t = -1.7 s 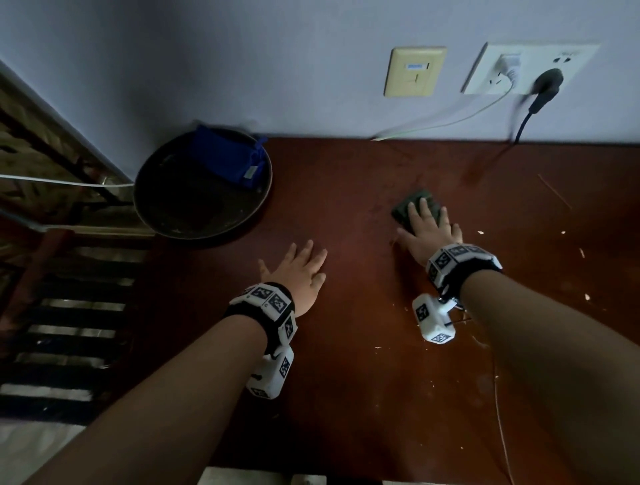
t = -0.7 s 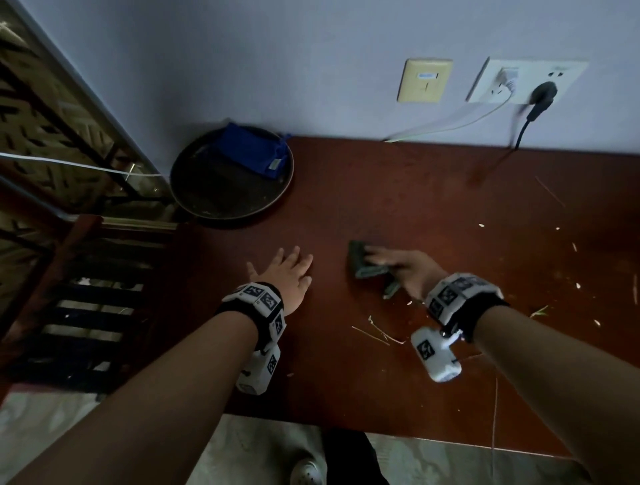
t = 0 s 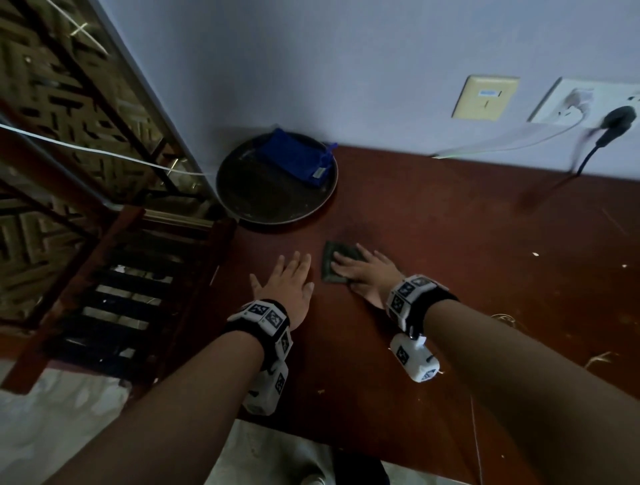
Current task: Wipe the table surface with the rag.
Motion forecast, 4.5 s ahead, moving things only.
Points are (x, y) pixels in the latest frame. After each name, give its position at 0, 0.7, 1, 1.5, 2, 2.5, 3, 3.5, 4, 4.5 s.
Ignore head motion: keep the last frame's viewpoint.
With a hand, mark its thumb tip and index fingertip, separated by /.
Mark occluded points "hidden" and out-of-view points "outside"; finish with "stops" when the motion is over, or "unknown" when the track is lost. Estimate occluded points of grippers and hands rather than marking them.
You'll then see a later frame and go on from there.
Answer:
dark green rag: (340, 262) (435, 266) (445, 257) (369, 340) (438, 318) (354, 336) (342, 402) (347, 320) (361, 448) (420, 400)
left hand: (309, 281)/(307, 254) (342, 302)/(344, 275) (332, 310)/(334, 284) (332, 325)/(338, 296) (316, 338)/(318, 308) (284, 358)/(284, 326) (282, 392)/(280, 341) (282, 403)/(281, 351) (282, 398)/(282, 351) (283, 403)/(288, 364)
right hand: (352, 283)/(330, 262) (460, 291)/(429, 265) (425, 280)/(437, 252) (387, 370)/(357, 338) (455, 355)/(435, 313) (339, 363)/(347, 326) (371, 414)/(339, 396) (340, 352)/(330, 315) (388, 474)/(364, 457) (415, 447)/(410, 383)

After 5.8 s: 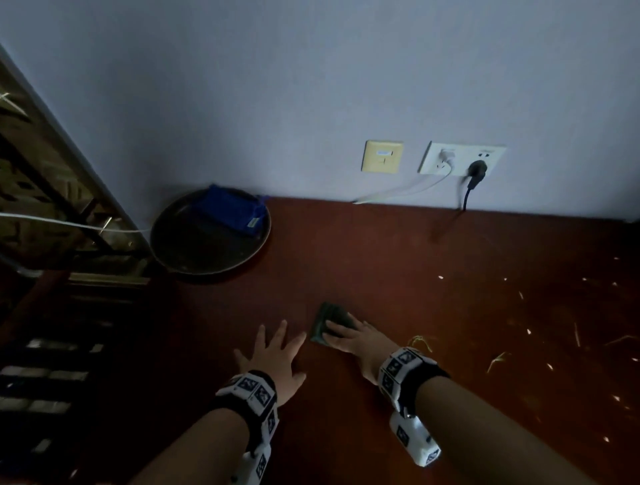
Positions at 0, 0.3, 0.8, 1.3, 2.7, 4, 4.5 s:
dark green rag: (332, 324) (368, 264) (451, 219) (393, 233) (399, 256) (384, 243) (434, 270)
left hand: (305, 371)/(308, 332) (331, 321)/(332, 286) (375, 270)/(372, 245) (385, 255)/(388, 226) (407, 270)/(416, 259) (386, 259)/(381, 239) (421, 280)/(436, 269)
right hand: (367, 353)/(323, 328) (387, 291)/(363, 270) (444, 236)/(445, 221) (403, 244)/(386, 239) (456, 266)/(450, 238) (465, 291)/(456, 261) (466, 285)/(455, 259)

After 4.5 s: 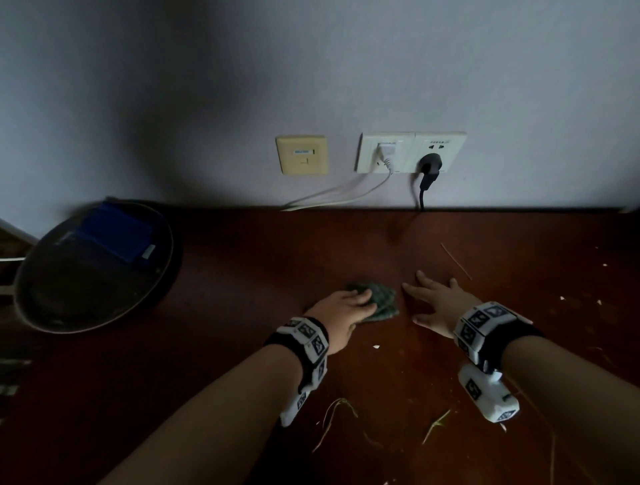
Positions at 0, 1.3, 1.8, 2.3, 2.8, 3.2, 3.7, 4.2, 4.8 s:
dark green rag: (372, 302) (356, 361) (304, 325) (364, 404) (307, 320) (382, 431) (267, 372) (311, 416) (262, 415)
left hand: (354, 317)/(376, 299) (318, 361)/(363, 356) (302, 346)/(305, 316) (331, 438)/(366, 393) (280, 343)/(299, 304) (344, 437)/(387, 420) (248, 399)/(268, 361) (309, 460)/(322, 410) (253, 475)/(266, 405)
right hand: (411, 319)/(403, 282) (428, 335)/(411, 306) (432, 370)/(421, 324) (436, 371)/(424, 335) (440, 396)/(431, 340) (440, 383)/(432, 343) (441, 402)/(445, 365) (439, 408)/(445, 367) (477, 468)/(467, 412)

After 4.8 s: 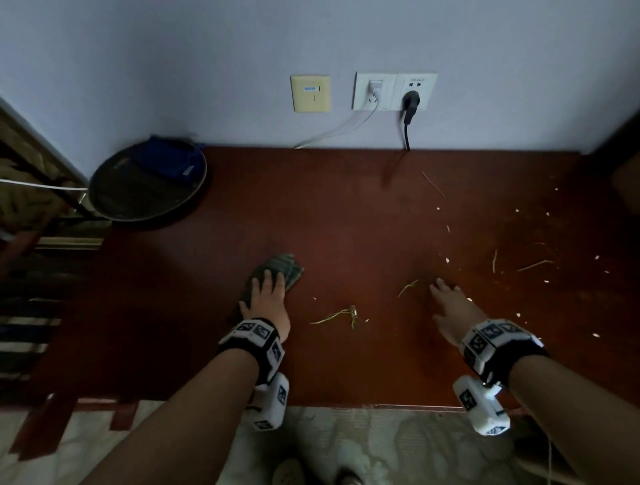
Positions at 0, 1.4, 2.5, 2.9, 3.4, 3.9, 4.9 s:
dark green rag: (276, 276) (372, 415) (324, 402) (399, 351) (296, 418) (339, 300) (386, 167)
left hand: (268, 314)/(279, 272) (291, 345)/(296, 318) (260, 339)/(260, 316) (284, 348)/(283, 318) (281, 325)/(282, 304) (295, 294)/(299, 273) (353, 210)/(348, 190)
right hand: (437, 315)/(433, 282) (397, 416)/(361, 407) (348, 409)/(326, 392) (396, 373)/(400, 340) (314, 420)/(286, 403) (327, 326)/(330, 292) (394, 176)/(382, 161)

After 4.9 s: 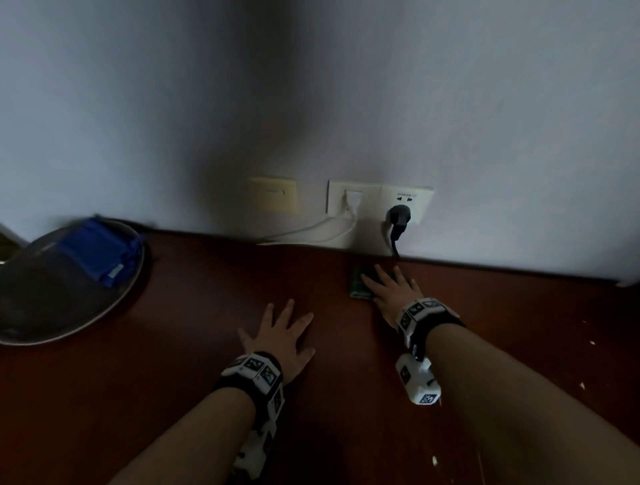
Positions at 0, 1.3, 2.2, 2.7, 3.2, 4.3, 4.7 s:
dark green rag: (367, 283) (383, 330) (356, 321) (403, 345) (440, 315) (459, 336) (378, 341)
left hand: (313, 348)/(312, 313) (338, 357)/(337, 311) (333, 369)/(330, 308) (326, 410)/(331, 333) (327, 410)/(332, 332) (316, 439)/(329, 359) (317, 439)/(322, 358)
right hand: (376, 298)/(362, 274) (409, 338)/(377, 325) (373, 340)/(351, 318) (430, 344)/(401, 334) (427, 339)/(439, 310) (486, 364)/(466, 331) (380, 371)/(382, 330)

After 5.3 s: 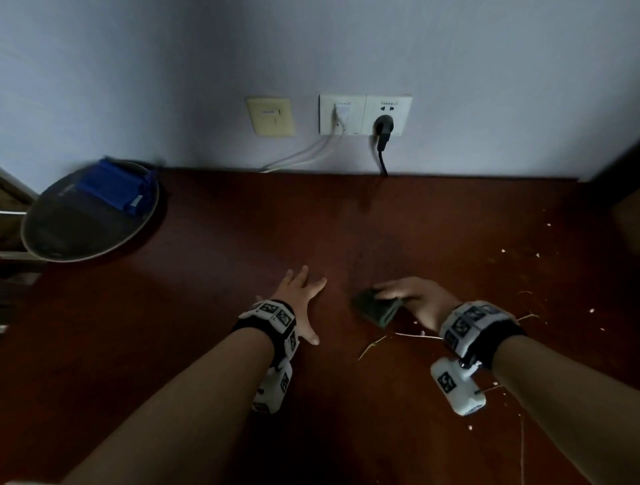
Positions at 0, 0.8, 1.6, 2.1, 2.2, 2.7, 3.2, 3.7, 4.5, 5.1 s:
dark green rag: (377, 305) (349, 295) (332, 264) (326, 390) (351, 392) (413, 270) (346, 368) (439, 323) (363, 382) (306, 433)
left hand: (314, 346)/(324, 281) (313, 346)/(313, 283) (267, 345)/(271, 284) (251, 334)/(273, 296) (268, 342)/(287, 306) (300, 357)/(300, 306) (305, 385)/(307, 319) (303, 397)/(309, 331) (277, 396)/(297, 356) (268, 415)/(287, 360)
right hand: (404, 300)/(378, 292) (353, 321)/(346, 289) (342, 286)/(336, 256) (349, 379)/(315, 382) (378, 369)/(342, 383) (430, 296)/(415, 266) (373, 378)/(343, 360) (454, 351)/(444, 319) (398, 383)/(369, 366) (336, 451)/(299, 430)

